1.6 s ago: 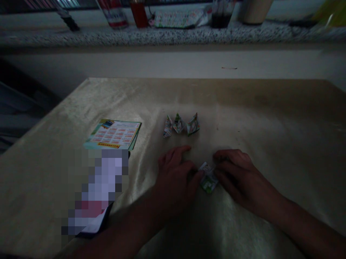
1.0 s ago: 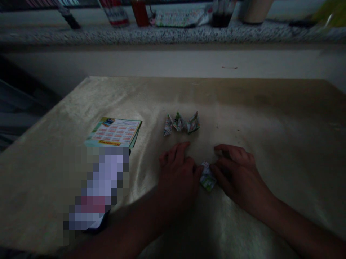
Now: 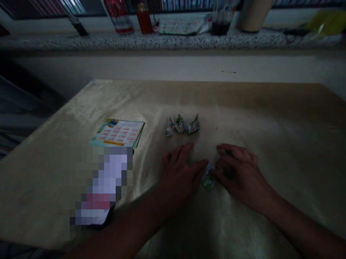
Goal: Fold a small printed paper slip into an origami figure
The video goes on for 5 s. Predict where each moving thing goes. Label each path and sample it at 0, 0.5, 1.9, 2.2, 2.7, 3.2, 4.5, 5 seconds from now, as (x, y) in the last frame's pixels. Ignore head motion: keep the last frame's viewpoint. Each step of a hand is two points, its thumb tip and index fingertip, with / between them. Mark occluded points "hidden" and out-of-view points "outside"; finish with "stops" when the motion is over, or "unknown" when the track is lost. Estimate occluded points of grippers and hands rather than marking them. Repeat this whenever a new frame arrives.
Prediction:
small folded printed paper slip: (209, 178) (210, 177) (223, 173) (221, 170) (215, 168) (206, 174) (219, 164) (221, 167)
left hand: (203, 170)/(208, 163) (203, 169)/(207, 161) (217, 177)/(211, 182) (214, 173)/(208, 178) (209, 167)/(201, 171) (208, 167)/(209, 167) (211, 174)/(214, 174) (212, 170)/(213, 178)
right hand: (214, 170)/(218, 171) (219, 171)/(215, 166) (220, 173)/(215, 179) (221, 173)/(214, 170) (224, 177)/(218, 173) (226, 186)/(211, 174) (230, 175)/(230, 176) (228, 168)/(233, 181)

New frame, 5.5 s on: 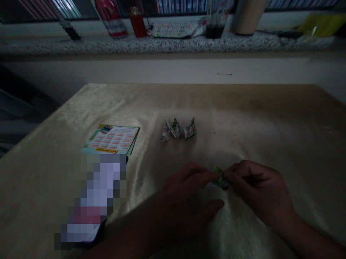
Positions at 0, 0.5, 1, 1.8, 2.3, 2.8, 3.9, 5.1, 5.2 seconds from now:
small folded printed paper slip: (219, 179) (217, 187) (221, 192) (223, 194) (218, 195) (217, 190) (213, 188) (210, 182) (211, 180)
left hand: (214, 197)/(222, 179) (214, 194)/(220, 191) (211, 198)/(210, 195) (209, 197)/(215, 200) (212, 199)/(217, 200) (212, 195)/(216, 195) (208, 189)/(209, 188) (209, 183)/(208, 175) (209, 184)/(208, 174)
right hand: (222, 174)/(231, 187) (221, 190)/(214, 186) (227, 193)/(220, 192) (221, 198)/(218, 197) (222, 197)/(218, 199) (222, 194)/(210, 189) (219, 186)/(217, 187) stops

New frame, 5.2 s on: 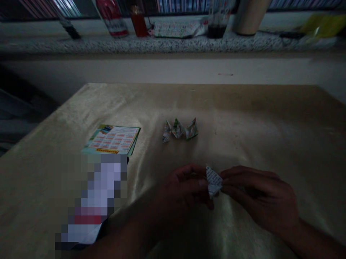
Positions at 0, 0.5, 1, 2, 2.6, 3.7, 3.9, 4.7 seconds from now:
small folded printed paper slip: (214, 181) (214, 179) (221, 192) (219, 191) (223, 189) (218, 189) (219, 186) (215, 177)
left hand: (212, 186)/(211, 176) (218, 184)/(212, 180) (221, 191)/(216, 191) (221, 196)/(217, 196) (218, 188)/(217, 184) (219, 186)/(222, 198) (220, 187)/(219, 190) (216, 186)/(215, 173)
right hand: (221, 188)/(220, 188) (220, 183)/(224, 183) (222, 196)/(232, 210) (223, 202)/(230, 223) (223, 198)/(225, 212) (220, 185)/(221, 201) (219, 179)/(220, 178) (222, 185)/(219, 180)

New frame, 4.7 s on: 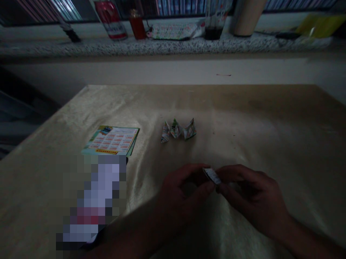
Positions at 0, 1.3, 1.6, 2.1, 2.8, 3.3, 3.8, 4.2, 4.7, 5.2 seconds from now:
small folded printed paper slip: (212, 176) (204, 177) (205, 178) (207, 177) (214, 185) (223, 188) (232, 198) (232, 206) (231, 208) (220, 178)
left hand: (213, 185)/(212, 172) (201, 187)/(208, 168) (201, 186)/(209, 171) (211, 190)/(209, 168) (208, 187)/(214, 180) (212, 190)/(220, 185) (223, 198)/(223, 194) (226, 207)/(220, 203) (234, 210)/(226, 207) (215, 188)/(213, 178)
right hand: (219, 184)/(215, 180) (214, 191)/(209, 177) (215, 192)/(210, 175) (218, 185)/(213, 174) (228, 190)/(218, 181) (220, 187)/(220, 190) (223, 194)/(228, 190) (220, 203)/(223, 200) (215, 206)/(234, 201) (227, 191)/(223, 191)

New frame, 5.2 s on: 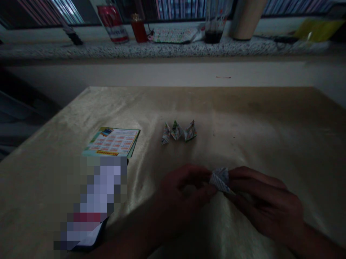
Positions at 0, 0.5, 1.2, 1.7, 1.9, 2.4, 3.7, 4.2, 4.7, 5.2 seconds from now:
small folded printed paper slip: (221, 180) (221, 185) (219, 186) (216, 185) (216, 186) (215, 193) (217, 182) hidden hidden hidden
left hand: (215, 190)/(214, 179) (214, 194)/(221, 195) (216, 189)/(216, 185) (215, 197)/(214, 182) (215, 192)/(217, 194) (217, 194)/(216, 195) (221, 192)/(218, 192) (217, 195)/(216, 216) (221, 195)/(210, 221) (223, 197)/(220, 226)
right hand: (227, 193)/(224, 193) (227, 195)/(225, 194) (219, 197)/(221, 180) (219, 194)/(219, 196) (219, 194)/(219, 199) (218, 192)/(216, 195) (221, 188)/(228, 185) (216, 202)/(222, 217) (220, 211)/(231, 233) (221, 205)/(235, 234)

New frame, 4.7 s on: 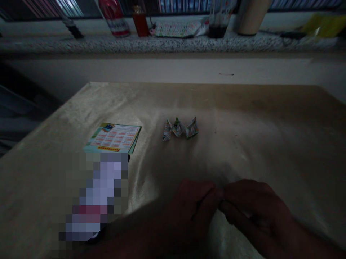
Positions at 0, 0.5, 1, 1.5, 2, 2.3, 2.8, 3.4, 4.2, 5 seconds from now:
small folded printed paper slip: hidden hidden (222, 200) (216, 193) (218, 189) (219, 186) (219, 185) (212, 188) (224, 209) (218, 195)
left hand: (223, 192)/(211, 217) (224, 194)/(221, 222) (219, 193)/(219, 223) (217, 189)/(220, 216) (220, 193)/(213, 217) (213, 183)/(213, 209) (215, 184)/(211, 205) (209, 186)/(206, 199) (229, 211)/(224, 232) (223, 189)/(216, 211)
right hand: (221, 207)/(231, 229) (223, 201)/(236, 230) (220, 201)/(227, 228) (217, 199)/(221, 220) (221, 197)/(231, 226) (222, 192)/(224, 211) (221, 192)/(222, 204) (220, 200)/(217, 196) (224, 214)/(229, 236) (220, 199)/(223, 217)

